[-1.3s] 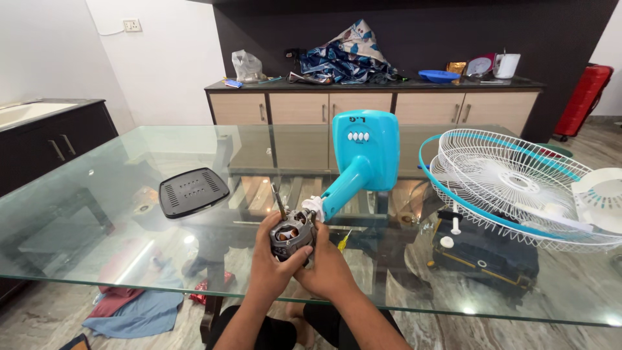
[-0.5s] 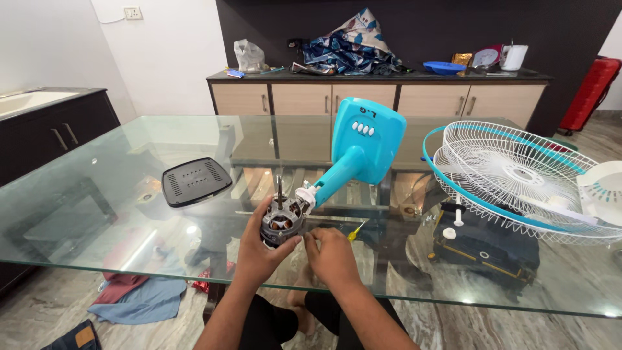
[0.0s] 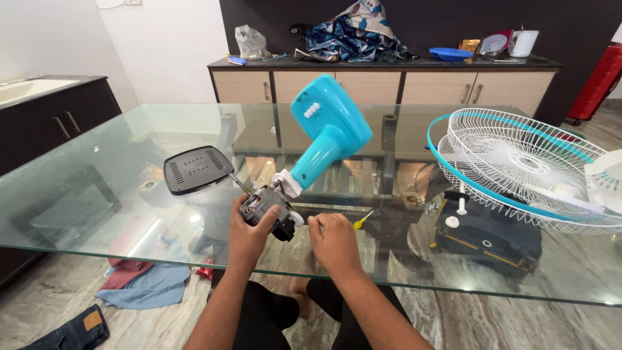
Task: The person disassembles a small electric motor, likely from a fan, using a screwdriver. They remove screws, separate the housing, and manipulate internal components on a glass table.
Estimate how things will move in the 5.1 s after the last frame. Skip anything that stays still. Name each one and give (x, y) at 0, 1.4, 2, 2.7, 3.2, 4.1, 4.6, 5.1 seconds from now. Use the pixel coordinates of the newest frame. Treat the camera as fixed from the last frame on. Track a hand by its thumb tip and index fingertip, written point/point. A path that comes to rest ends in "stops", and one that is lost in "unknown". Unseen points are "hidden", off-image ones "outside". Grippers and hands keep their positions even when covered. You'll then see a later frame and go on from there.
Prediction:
white pin with black gearbox cover: (461, 200) (461, 200) (465, 204) (462, 207) (457, 189) (346, 265) stops
small white plastic gear: (452, 222) (452, 222) (452, 222) (452, 222) (452, 222) (452, 222) (452, 222) (390, 209)
left hand: (277, 209)/(253, 195) (297, 217)/(281, 213) (294, 217)/(278, 218) (292, 216)/(278, 217) (277, 204)/(260, 208) (353, 294)/(357, 257) (356, 290)/(350, 257) (357, 298)/(354, 262)
right hand: (310, 219)/(314, 224) (460, 210)/(459, 201) (462, 215)/(465, 212) (471, 218)/(475, 215) (469, 203)/(472, 198) (365, 303)/(359, 289) (448, 222)/(453, 209) (401, 202)/(392, 200)

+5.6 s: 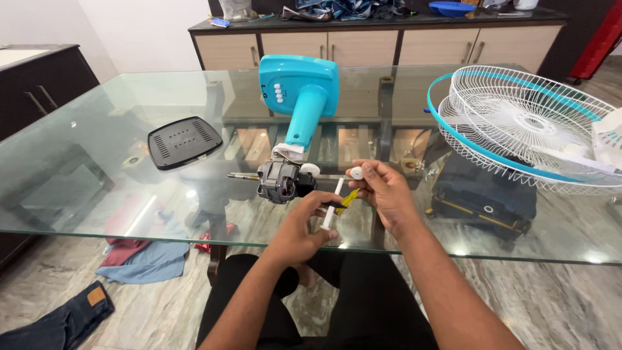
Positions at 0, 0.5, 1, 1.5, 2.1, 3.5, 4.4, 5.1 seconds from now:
white pin with black gearbox cover: (333, 205) (329, 205) (336, 209) (336, 208) (335, 202) (331, 200) (330, 203) (339, 183)
small white plastic gear: (357, 173) (349, 178) (352, 179) (346, 183) (344, 176) (332, 190) (330, 193) hidden
left hand: (336, 236)/(340, 200) (333, 236)/(336, 201) (336, 241)/(342, 206) (336, 240)/(344, 203) (337, 234)/(340, 197) (342, 229)/(328, 188) (329, 212)/(322, 187) (291, 182)/(284, 176)
right hand: (367, 166)/(356, 165) (349, 184)/(348, 170) (351, 187)/(351, 171) (349, 193)/(340, 176) (347, 185)/(347, 160) (335, 212)/(328, 185) (328, 223)/(326, 184) (335, 208)/(342, 179)

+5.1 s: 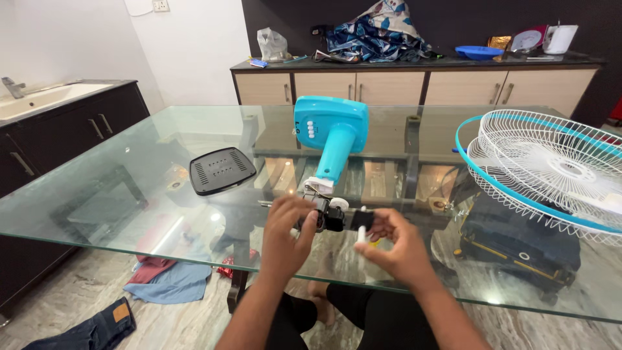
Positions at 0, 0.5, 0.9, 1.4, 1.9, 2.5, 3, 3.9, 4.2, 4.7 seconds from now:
teal fan stand with exposed motor: (332, 159) (333, 159) (324, 155) (317, 153) (323, 158) stops
white pin with black gearbox cover: (362, 223) (353, 233) (335, 235) (333, 232) (334, 231) (338, 225) stops
left hand: (315, 218)/(309, 212) (334, 217)/(326, 189) (326, 210)/(314, 189) (321, 205)/(310, 189) (328, 209)/(315, 191) (330, 213)/(318, 190) (330, 223)/(320, 191) (326, 219)/(319, 191) stops
right hand: (357, 247)/(365, 218) (351, 264)/(357, 227) (332, 265)/(338, 226) (331, 262)/(337, 222) (332, 259)/(339, 228) (334, 248)/(347, 211) (335, 248)/(347, 213) (347, 222)/(352, 221) (353, 227)/(358, 228) (349, 227)/(351, 215)

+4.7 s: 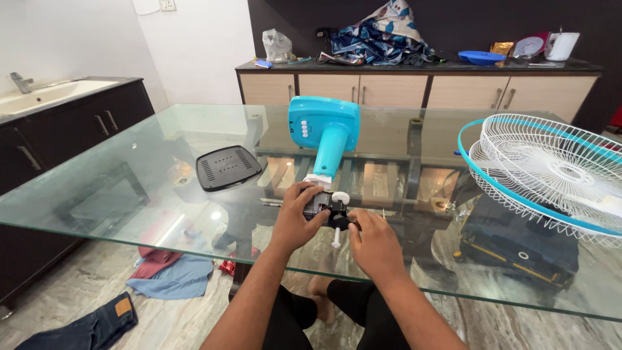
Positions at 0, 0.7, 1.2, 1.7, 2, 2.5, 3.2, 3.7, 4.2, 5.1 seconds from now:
left hand: (326, 214)/(320, 190) (325, 215)/(320, 190) (325, 229)/(320, 188) (326, 231)/(318, 187) (325, 230)/(318, 187) (325, 229)/(318, 190) stops
right hand: (350, 226)/(352, 214) (349, 231)/(350, 225) (350, 224)/(354, 225) (351, 222)/(355, 223) (351, 223)/(353, 215) (353, 220)/(346, 213) (355, 230)/(343, 218) (354, 236)/(343, 227) (336, 237)/(343, 223) (331, 258)/(347, 213)

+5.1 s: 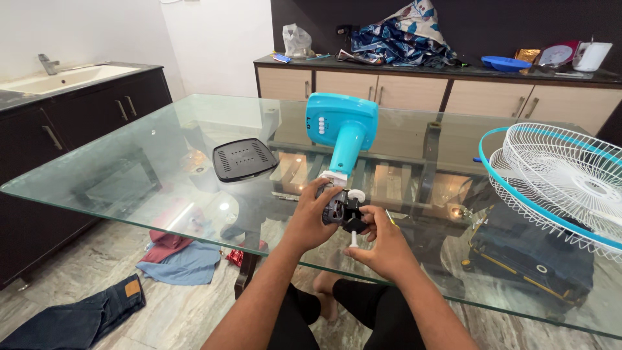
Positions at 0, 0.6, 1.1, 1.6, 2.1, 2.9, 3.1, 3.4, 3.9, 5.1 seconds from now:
yellow screwdriver: (393, 222) (417, 236) stops
left hand: (335, 222)/(338, 188) (335, 223)/(338, 188) (335, 224)/(338, 191) (340, 223)/(342, 188) (337, 222)/(340, 186) (341, 223)/(340, 188) (347, 221)/(341, 189) (347, 215)/(348, 188) (351, 212)/(349, 187) (353, 213)/(351, 191)
right hand: (345, 253)/(363, 210) (345, 255)/(359, 209) (347, 256)/(361, 207) (345, 250)/(369, 210) (346, 249)/(363, 217) (351, 241)/(364, 220) (351, 243)/(366, 220) (361, 220)/(368, 208) stops

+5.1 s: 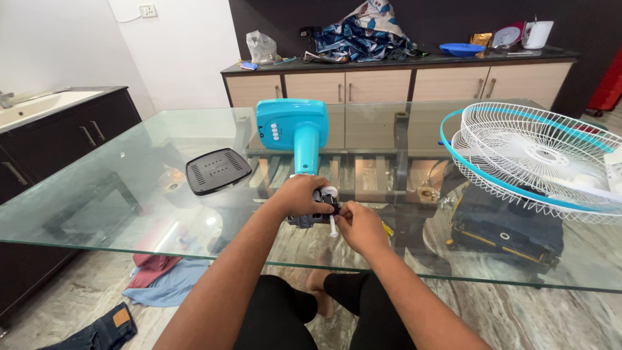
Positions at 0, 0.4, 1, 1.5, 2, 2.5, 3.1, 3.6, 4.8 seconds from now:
right hand: (337, 219)/(342, 217) (367, 200)/(364, 202) (464, 203)/(463, 194) (455, 210)/(449, 196) (446, 210)/(444, 201) (445, 212)/(443, 205) (429, 213)/(429, 208) (430, 215)/(426, 210) (430, 209)/(432, 203)

